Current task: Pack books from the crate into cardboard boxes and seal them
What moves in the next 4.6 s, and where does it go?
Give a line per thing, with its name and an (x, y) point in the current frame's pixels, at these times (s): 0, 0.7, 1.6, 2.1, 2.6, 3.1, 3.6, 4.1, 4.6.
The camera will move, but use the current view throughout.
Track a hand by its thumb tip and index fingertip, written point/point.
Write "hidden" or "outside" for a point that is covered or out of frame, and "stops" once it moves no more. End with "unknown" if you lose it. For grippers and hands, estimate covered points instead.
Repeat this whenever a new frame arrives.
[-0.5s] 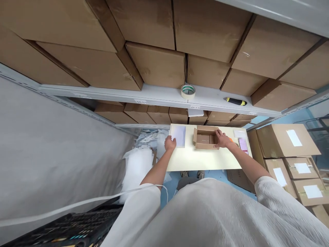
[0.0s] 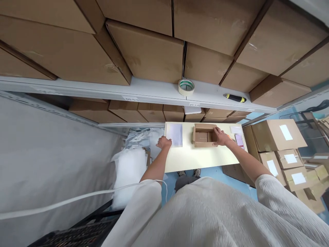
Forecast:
pale white book: (174, 135) (180, 122) (208, 136) (206, 136) (206, 136) hidden hidden hidden hidden
left hand: (169, 139)/(166, 137) (175, 131)/(172, 128) (200, 135)/(202, 134) (186, 132)/(188, 129) (190, 147)/(195, 139) (194, 137)/(193, 127) (201, 142)/(204, 135) stops
right hand: (213, 145)/(212, 128) (212, 145)/(211, 128) (214, 144)/(216, 127) (222, 133)/(222, 128) (215, 136)/(216, 128) (217, 132)/(215, 131) (219, 139)/(217, 134) (226, 147)/(226, 144) (233, 139)/(231, 138)

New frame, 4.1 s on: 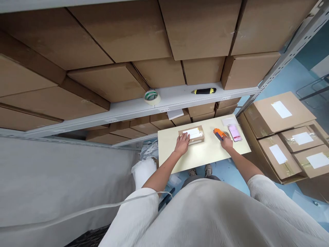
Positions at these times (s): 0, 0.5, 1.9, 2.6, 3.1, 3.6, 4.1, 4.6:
orange and blue tape dispenser: (220, 134) (218, 128) (196, 130) (195, 131) (189, 132) stops
left hand: (188, 142)/(190, 135) (188, 142)/(191, 134) (184, 140)/(187, 136) (186, 134)/(180, 129) (177, 134)/(169, 131) (173, 137)/(167, 135) (180, 137)/(176, 136) (185, 142)/(183, 129)
right hand: (220, 141)/(221, 138) (222, 132)/(221, 130) (199, 137)/(201, 130) (200, 136)/(201, 131) (200, 137)/(198, 132) (202, 135)/(200, 131) (202, 134)/(200, 130) (200, 135)/(196, 131)

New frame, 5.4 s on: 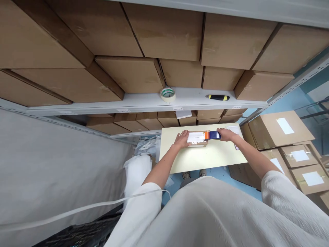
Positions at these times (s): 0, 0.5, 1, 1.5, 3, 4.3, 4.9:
orange and blue tape dispenser: (213, 135) (223, 135) (213, 136) (210, 139) (193, 95) stops
folded strip of white labels: (233, 129) (233, 129) (233, 129) (233, 129) (233, 129) (228, 128) (226, 129)
left hand: (190, 145)/(191, 132) (189, 145)/(191, 132) (189, 145)/(191, 133) (190, 146)/(191, 134) (190, 146)/(192, 133) (223, 136)/(225, 132) (222, 139)/(224, 135)
right hand: (221, 139)/(217, 135) (233, 138)/(229, 134) (221, 139)/(217, 134) (216, 142)/(214, 138) (202, 110)/(201, 101) (232, 128)/(231, 127) (227, 130)/(229, 128)

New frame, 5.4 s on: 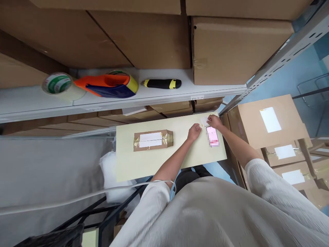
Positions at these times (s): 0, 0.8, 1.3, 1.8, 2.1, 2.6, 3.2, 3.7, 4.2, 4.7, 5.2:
white shipping label: (204, 123) (200, 120) (191, 120) (184, 122) (188, 124) (175, 130) (151, 142) stops
left hand: (201, 129)/(200, 126) (194, 125)/(193, 121) (184, 124)/(181, 119) (183, 125)/(180, 120) (181, 126)/(177, 120) (169, 131)/(164, 123) (139, 139)/(138, 136) (142, 142)/(136, 133) (143, 142)/(142, 134) (144, 150)/(151, 138) (145, 149)/(146, 137)
right hand: (208, 122)/(208, 121) (215, 120)/(214, 116) (215, 121)/(214, 116) (212, 123)/(211, 119) (199, 131)/(197, 122) (189, 130)/(186, 130) (160, 138)/(159, 136) (162, 139)/(161, 133) (165, 138)/(162, 133) (151, 152)/(153, 139) (156, 149)/(163, 135)

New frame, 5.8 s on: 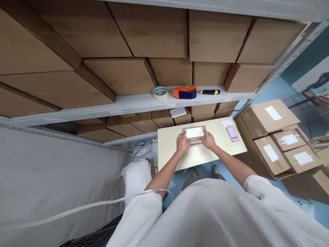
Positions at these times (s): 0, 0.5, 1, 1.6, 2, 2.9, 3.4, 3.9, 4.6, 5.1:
small cardboard box: (195, 134) (219, 137) (260, 155) (295, 163) (309, 152) (320, 138) (301, 135) (305, 136) (308, 138) (308, 138)
white shipping label: (195, 132) (218, 135) (259, 153) (295, 161) (310, 152) (322, 138) (302, 134) (305, 136) (308, 137) (308, 137)
left hand: (190, 140)/(186, 132) (212, 142)/(210, 133) (251, 159)/(250, 147) (282, 161)/(287, 151) (294, 149)/(300, 142) (296, 138)/(302, 134) (294, 137)/(298, 134) (291, 139)/(294, 137) (278, 143)/(282, 140) (252, 146)/(253, 141)
right hand: (202, 137)/(203, 131) (221, 145)/(230, 133) (257, 165)/(271, 150) (286, 172)/(307, 163) (298, 159)/(321, 159) (314, 143)/outside (302, 140)/(303, 141) (305, 141)/(300, 143) (285, 143)/(281, 141) (260, 144)/(255, 141)

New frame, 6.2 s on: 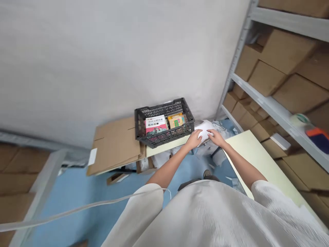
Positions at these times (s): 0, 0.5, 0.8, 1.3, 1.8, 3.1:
yellow and green book: (177, 122) (177, 122) (177, 122) (176, 125) (178, 127) (171, 111)
left hand: (201, 137)/(204, 132) (170, 137)/(171, 130) (154, 134)/(156, 128) (155, 129)/(160, 124) (164, 126)/(168, 123) (160, 113)/(162, 112)
right hand: (208, 135)/(205, 132) (178, 128)/(175, 127) (163, 126)/(161, 125) (172, 120)/(172, 120) (174, 125)/(173, 121) (169, 105)/(173, 100)

